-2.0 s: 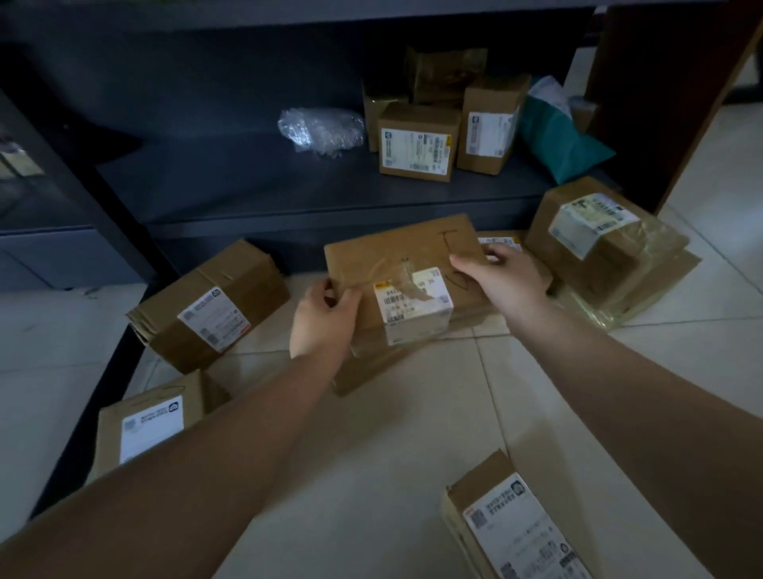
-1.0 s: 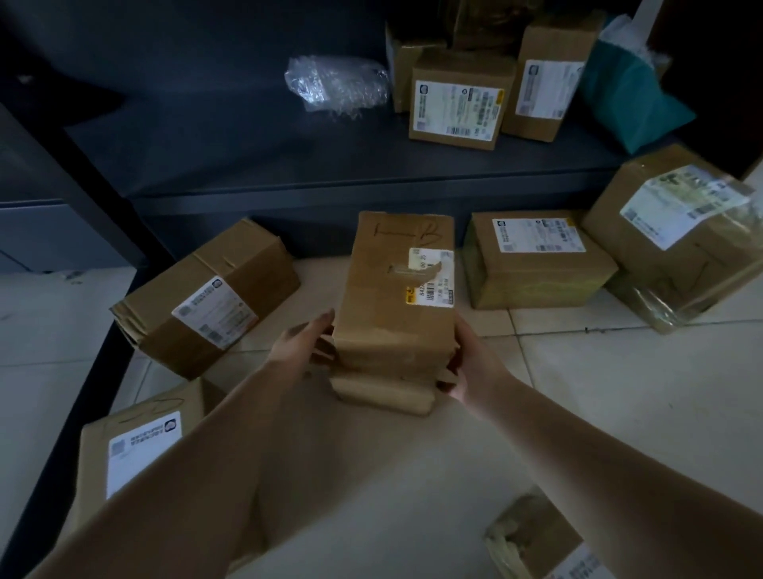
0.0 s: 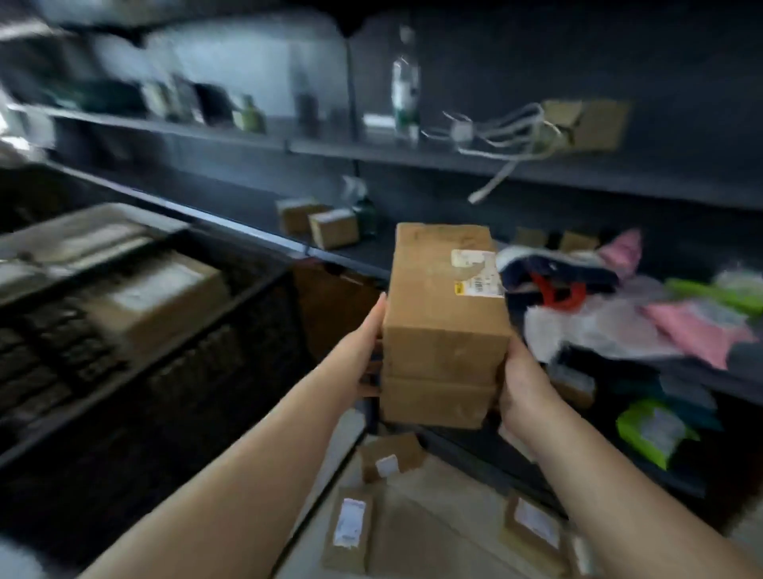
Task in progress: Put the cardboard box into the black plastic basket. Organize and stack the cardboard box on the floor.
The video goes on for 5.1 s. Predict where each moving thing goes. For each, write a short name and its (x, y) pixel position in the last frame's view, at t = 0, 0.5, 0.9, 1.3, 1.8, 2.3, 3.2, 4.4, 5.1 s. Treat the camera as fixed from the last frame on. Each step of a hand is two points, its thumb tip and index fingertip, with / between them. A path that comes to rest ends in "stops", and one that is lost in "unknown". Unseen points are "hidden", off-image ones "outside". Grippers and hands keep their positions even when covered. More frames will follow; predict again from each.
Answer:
cardboard box with torn label, marked 1-13: (447, 298) outside outside (10, 195) outside outside hidden hidden hidden
flat brown cardboard box: (435, 402) (110, 354) outside (154, 319) (192, 356) (192, 356) hidden hidden hidden
taped cardboard box with red-cornered label: (391, 457) (391, 457) (391, 457) (391, 457) (391, 457) (391, 457) (391, 457) (390, 456) (417, 486)
left hand: (390, 292)/(401, 330) outside outside outside/(47, 218) (40, 310)/(82, 290) (57, 484)/(119, 438) (345, 437)/(350, 436) (377, 472)/(369, 443) (401, 508)/(399, 500)
right hand: (497, 313)/(464, 329) (76, 161)/outside outside (86, 190)/(61, 214) (50, 324)/(98, 319) (52, 554)/(130, 505) (367, 461)/(386, 441) (379, 494)/(390, 487) (407, 509)/(430, 495)

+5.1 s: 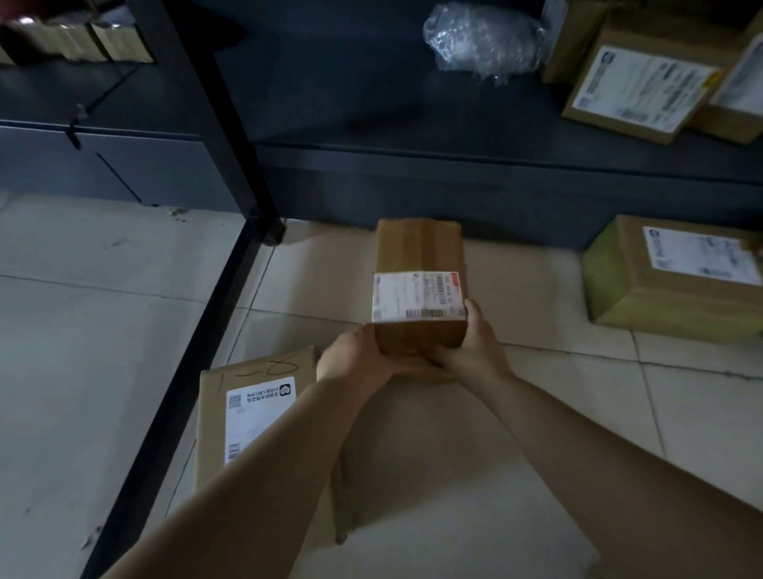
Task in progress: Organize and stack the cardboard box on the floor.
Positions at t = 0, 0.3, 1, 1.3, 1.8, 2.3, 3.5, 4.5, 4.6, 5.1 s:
taped cardboard box with red-cornered label: (418, 286) (425, 293) (442, 300) (464, 291) (452, 293) (440, 318) (479, 314) (487, 285) stops
cardboard box with yellow-taped sides: (674, 277) (674, 277) (674, 277) (674, 277) (674, 277) (674, 277) (660, 294) (630, 285) (639, 284) (648, 287)
left hand: (398, 345)/(385, 331) (408, 376)/(404, 357) (420, 379)/(424, 355) (428, 377)/(409, 347) (436, 340)/(432, 331) (424, 334)/(419, 321) (449, 312)/(440, 279) (606, 282)/(581, 251) (614, 276)/(585, 243) (619, 272)/(587, 229)
right hand: (414, 341)/(454, 295) (440, 348)/(477, 310) (434, 389)/(497, 302) (482, 349)/(491, 323) (469, 331)/(474, 301) (451, 393)/(460, 337) (618, 334)/(627, 278) (619, 330)/(630, 275) (625, 332)/(632, 281) (628, 319)/(645, 295)

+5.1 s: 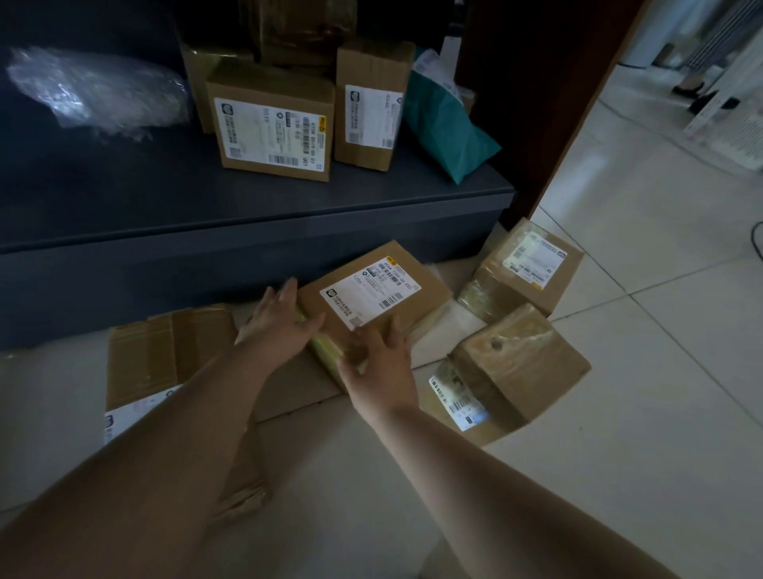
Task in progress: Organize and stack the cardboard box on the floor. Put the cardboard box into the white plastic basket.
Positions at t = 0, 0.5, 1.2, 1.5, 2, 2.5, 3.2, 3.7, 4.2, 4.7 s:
taped cardboard box with red-cornered label: (161, 370) (161, 370) (161, 370) (161, 370) (162, 526) hidden hidden hidden hidden hidden
cardboard box with yellow-taped sides: (373, 304) (326, 365) (174, 322) (120, 394) (153, 373) hidden hidden hidden hidden hidden
left hand: (324, 311)/(290, 274) (298, 403)/(282, 392) (80, 395)/(72, 332) outside/(2, 422) (34, 437)/(97, 450) unknown
right hand: (341, 357)/(352, 326) (345, 380)/(375, 355) (215, 334)/(246, 290) (173, 378)/(198, 359) (214, 362)/(167, 399) unknown

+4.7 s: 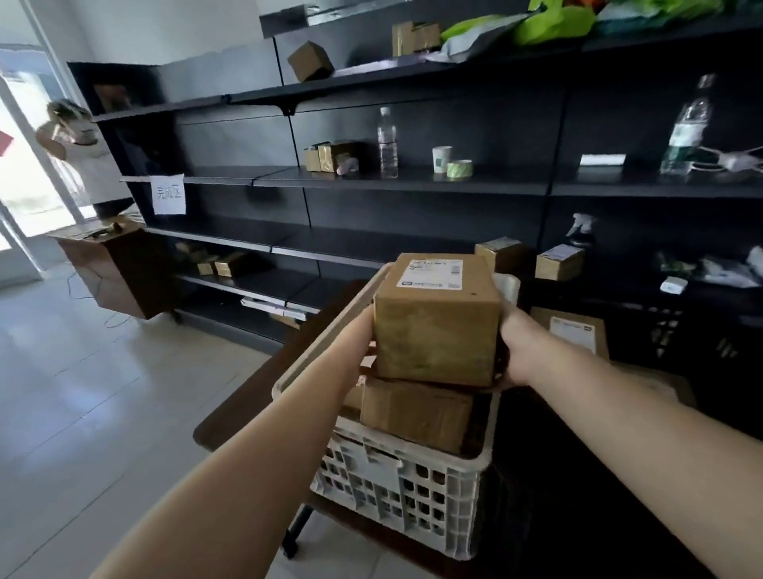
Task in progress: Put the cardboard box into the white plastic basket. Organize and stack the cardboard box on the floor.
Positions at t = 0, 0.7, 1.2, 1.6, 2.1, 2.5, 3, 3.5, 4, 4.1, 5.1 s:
cardboard box with yellow-taped sides: (436, 313) (449, 384) (449, 384) (449, 384) hidden hidden hidden hidden hidden hidden hidden
left hand: (391, 299)/(396, 321) (431, 355)/(427, 338) outside outside outside outside outside outside outside outside outside
right hand: (476, 283)/(456, 323) (472, 358)/(477, 365) outside outside outside outside outside outside outside outside outside

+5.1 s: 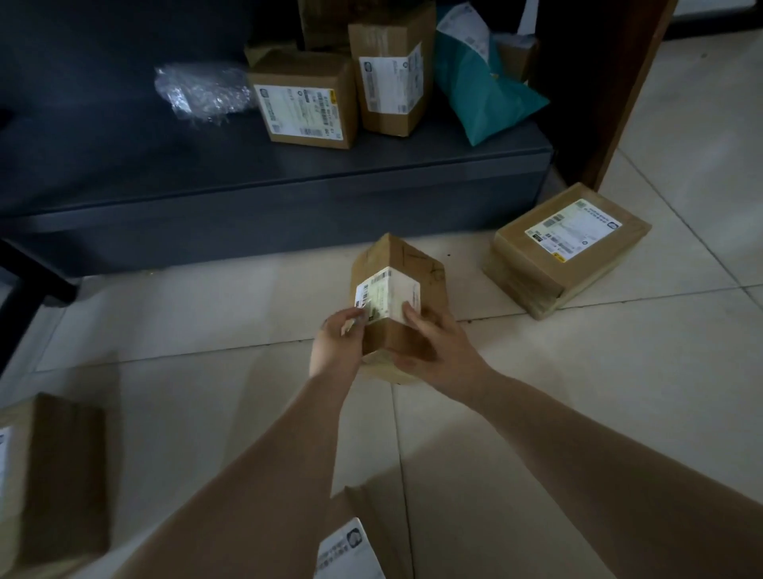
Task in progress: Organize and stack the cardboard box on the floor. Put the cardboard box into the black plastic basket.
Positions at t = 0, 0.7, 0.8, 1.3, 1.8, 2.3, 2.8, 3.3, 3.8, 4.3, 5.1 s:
cardboard box with label folded over its edge: (399, 301) (373, 305) (375, 307) (367, 308) (369, 310) (369, 265) (486, 283) (475, 268) hidden hidden hidden
cardboard box with yellow-cornered label: (569, 245) (569, 237) (570, 239) (533, 316) (489, 312) (497, 316) (497, 316) (485, 361) hidden hidden hidden
left hand: (360, 317)/(366, 307) (448, 333)/(422, 288) (440, 341)/(423, 291) (466, 326)/(447, 290) (364, 318)/(331, 295) (355, 273)/(324, 262) (435, 279)/(434, 274) (427, 286)/(429, 311) unknown
right hand: (388, 352)/(403, 296) (504, 286)/(539, 243) (507, 293)/(540, 248) (525, 332)/(535, 310) (415, 325)/(426, 292) (402, 257)/(409, 256) (550, 257)/(546, 277) (539, 240)/(505, 262) unknown

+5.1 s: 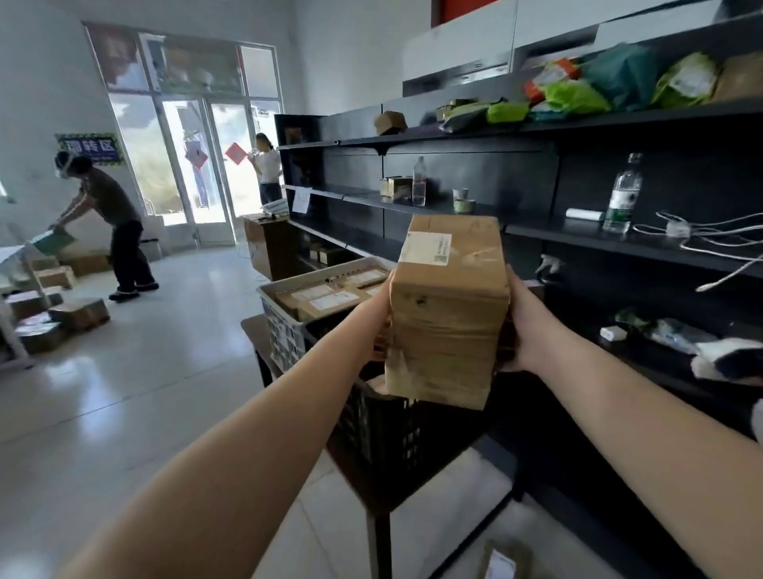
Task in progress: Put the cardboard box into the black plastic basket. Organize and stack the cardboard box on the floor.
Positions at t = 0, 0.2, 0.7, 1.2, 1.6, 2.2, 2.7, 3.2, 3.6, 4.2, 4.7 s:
cardboard box with label folded over its edge: (449, 277) (438, 274) (459, 251) (446, 309) (442, 311) (442, 311) (442, 311) hidden hidden hidden hidden
cardboard box with yellow-cornered label: (439, 374) (424, 360) (437, 308) (431, 358) (431, 358) (431, 358) (431, 358) hidden hidden hidden hidden
cardboard box marked 1-8: (503, 563) (503, 563) (503, 563) (503, 563) (503, 563) (503, 563) (503, 563) (503, 563) outside outside outside
left hand: (402, 278)/(398, 315) (394, 273)/(396, 303) (422, 242)/(422, 259) (408, 280)/(413, 285) (401, 342)/(411, 341) (467, 417)/(486, 401) (535, 461)/(543, 448) outside outside outside outside
right hand: (493, 256)/(458, 300) (475, 249)/(447, 286) (480, 229)/(456, 261) (452, 286)/(448, 293) (414, 345)/(427, 347) (483, 430)/(502, 425) (574, 502)/(585, 496) outside outside outside outside

